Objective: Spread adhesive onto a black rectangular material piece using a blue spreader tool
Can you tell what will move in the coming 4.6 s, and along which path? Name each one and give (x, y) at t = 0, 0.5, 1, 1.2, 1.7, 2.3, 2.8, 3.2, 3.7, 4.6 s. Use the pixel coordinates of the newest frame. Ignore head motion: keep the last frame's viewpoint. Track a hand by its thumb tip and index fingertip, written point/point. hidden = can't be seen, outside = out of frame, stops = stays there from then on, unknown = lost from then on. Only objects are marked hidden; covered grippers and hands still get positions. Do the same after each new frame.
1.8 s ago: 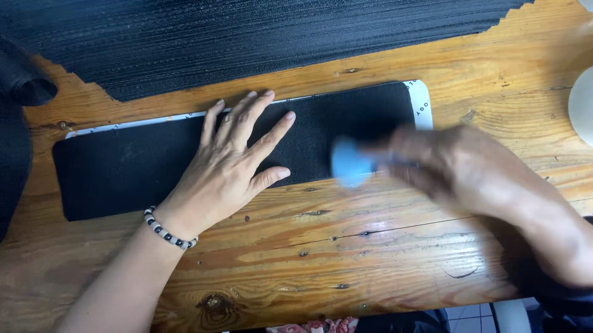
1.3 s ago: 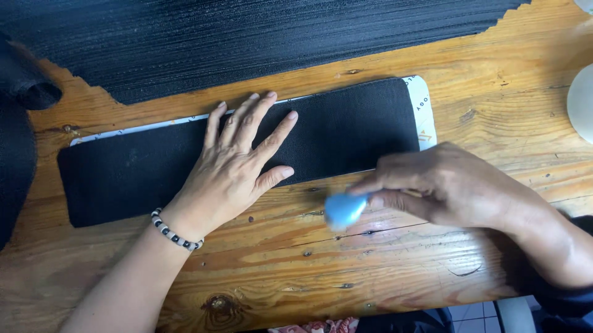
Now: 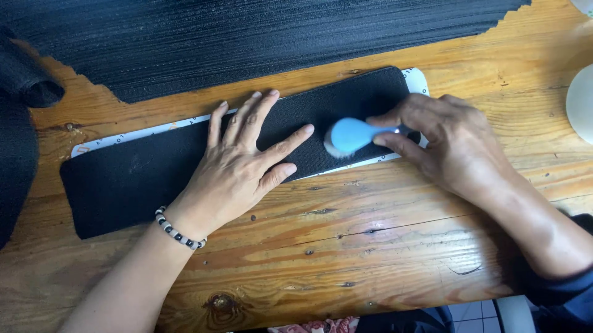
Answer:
light blue spreader brush: (363, 134) (366, 138) (368, 138) (372, 170) (374, 171) (365, 94) (379, 115) (364, 139) (362, 131) (400, 88)
left hand: (292, 165)/(312, 128) (295, 166)/(312, 129) (294, 167)/(314, 127) (294, 167)/(313, 127) (294, 166)/(313, 127) (292, 169)/(311, 130) (301, 174)/(319, 132) (301, 177)/(317, 133) stops
right hand: (378, 141)/(372, 123) (387, 148)/(374, 130) (389, 146)/(375, 126) (396, 166)/(373, 158) (397, 176)/(376, 159) (392, 115)/(378, 117) (411, 131)/(389, 104) (397, 156)/(367, 127) (391, 144)/(368, 118) (436, 131)/(423, 102)

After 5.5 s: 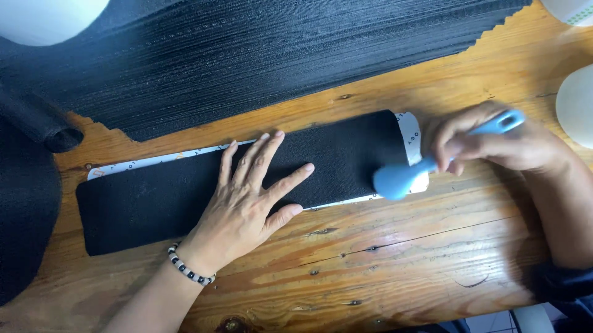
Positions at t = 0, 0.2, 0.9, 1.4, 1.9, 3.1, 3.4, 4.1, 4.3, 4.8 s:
light blue spreader brush: (415, 171) (438, 88) (374, 140) (371, 202) (373, 135) (410, 171) (461, 96) (444, 75) (374, 163) (376, 131)
right hand: (447, 152)/(444, 170) (485, 85)/(472, 94) (406, 139)/(396, 153) (408, 194)/(401, 212) (403, 142)/(393, 158) (445, 146)/(438, 167) (527, 70)/(505, 93) (494, 68)/(473, 82) (405, 164)/(392, 175) (406, 139)/(393, 153)

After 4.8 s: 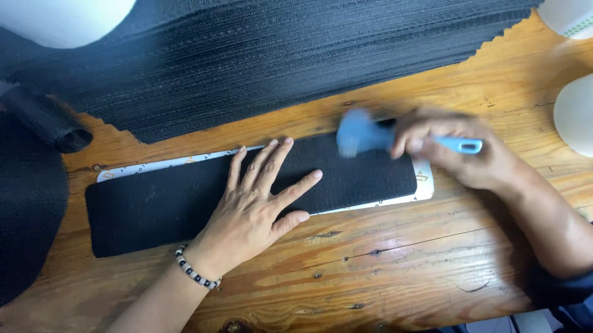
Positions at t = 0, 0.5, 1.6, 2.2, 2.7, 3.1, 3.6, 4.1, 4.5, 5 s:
light blue spreader brush: (380, 137) (403, 120) (381, 109) (354, 183) (353, 149) (382, 169) (452, 82) (382, 142) (367, 190) (387, 120)
black rectangular strip on white backing: (253, 188) (251, 188) (253, 188) (252, 188) (251, 188) (251, 187) (250, 188) (259, 184) (264, 182) (271, 183)
left hand: (306, 214)/(321, 173) (306, 215)/(321, 173) (308, 214)/(323, 174) (310, 216)/(303, 155) (310, 215)/(308, 161) stops
right hand: (410, 145)/(396, 159) (443, 122)/(426, 134) (403, 115)/(386, 122) (381, 186)/(369, 197) (378, 164)/(361, 170) (416, 149)/(404, 170) (506, 56)/(483, 84) (426, 141)/(422, 145) (393, 180)/(385, 196) (420, 109)/(404, 130)

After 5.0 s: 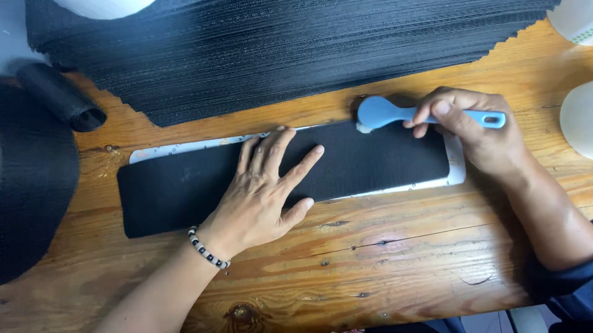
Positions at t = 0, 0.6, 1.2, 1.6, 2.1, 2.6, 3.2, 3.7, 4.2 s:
light blue spreader brush: (400, 114) (367, 167) (383, 165) (372, 127) (358, 148) (355, 197) (360, 185) (355, 170) (370, 112)
black rectangular strip on white backing: (284, 170) (294, 169) (296, 171) (302, 168) (314, 167) stops
left hand: (310, 199)/(321, 150) (325, 207)/(308, 141) (312, 205)/(312, 144) (318, 205)/(308, 148) (321, 211)/(308, 137) (323, 212)/(308, 137) (323, 212)/(310, 138) stops
right hand: (434, 103)/(416, 124) (398, 149)/(396, 165) (417, 152)/(408, 171) (406, 121)/(394, 137) (397, 151)/(390, 152) (382, 186)/(382, 208) (393, 187)/(382, 198) (390, 169)/(381, 187) (390, 122)/(377, 130)

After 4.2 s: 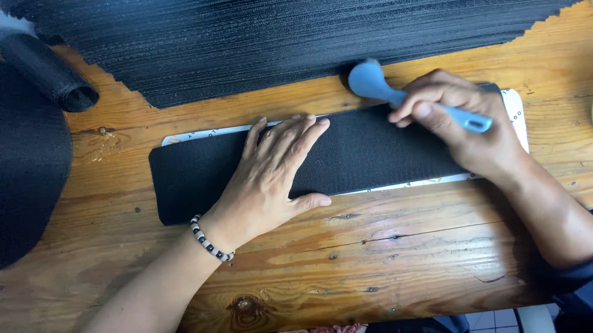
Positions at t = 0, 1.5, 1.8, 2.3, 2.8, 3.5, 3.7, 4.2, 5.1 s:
left hand: (331, 203)/(324, 125) (332, 201)/(329, 131) (326, 174)/(331, 145) (334, 159)/(328, 167) (327, 151)/(326, 153) (321, 163)/(339, 157) (319, 149)/(344, 155) (308, 158)/(357, 155) (319, 191)/(338, 160)
right hand: (414, 107)/(397, 116) (435, 85)/(420, 101) (433, 88)/(416, 105) stops

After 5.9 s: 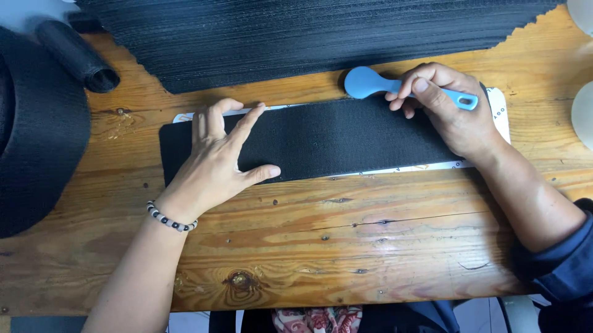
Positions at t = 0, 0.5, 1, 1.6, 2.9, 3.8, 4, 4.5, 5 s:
light blue spreader brush: (386, 86) (384, 123) (351, 102) (341, 143) (347, 124) (346, 157) (362, 104) (345, 144) (373, 90)
left hand: (276, 171)/(263, 107) (277, 172)/(262, 106) (281, 175)/(268, 109) (282, 174)/(268, 108) (283, 175)/(269, 110) (284, 175)/(270, 112) (284, 175)/(270, 111) (282, 175)/(269, 110) (289, 163)/(285, 124)
right hand: (415, 80)/(401, 97) (418, 121)/(412, 132) (373, 109)/(363, 126) (368, 142)/(359, 158) (377, 127)/(364, 142) (374, 156)/(368, 172) (387, 109)/(376, 126) (374, 145)/(365, 161) (398, 88)/(387, 103)

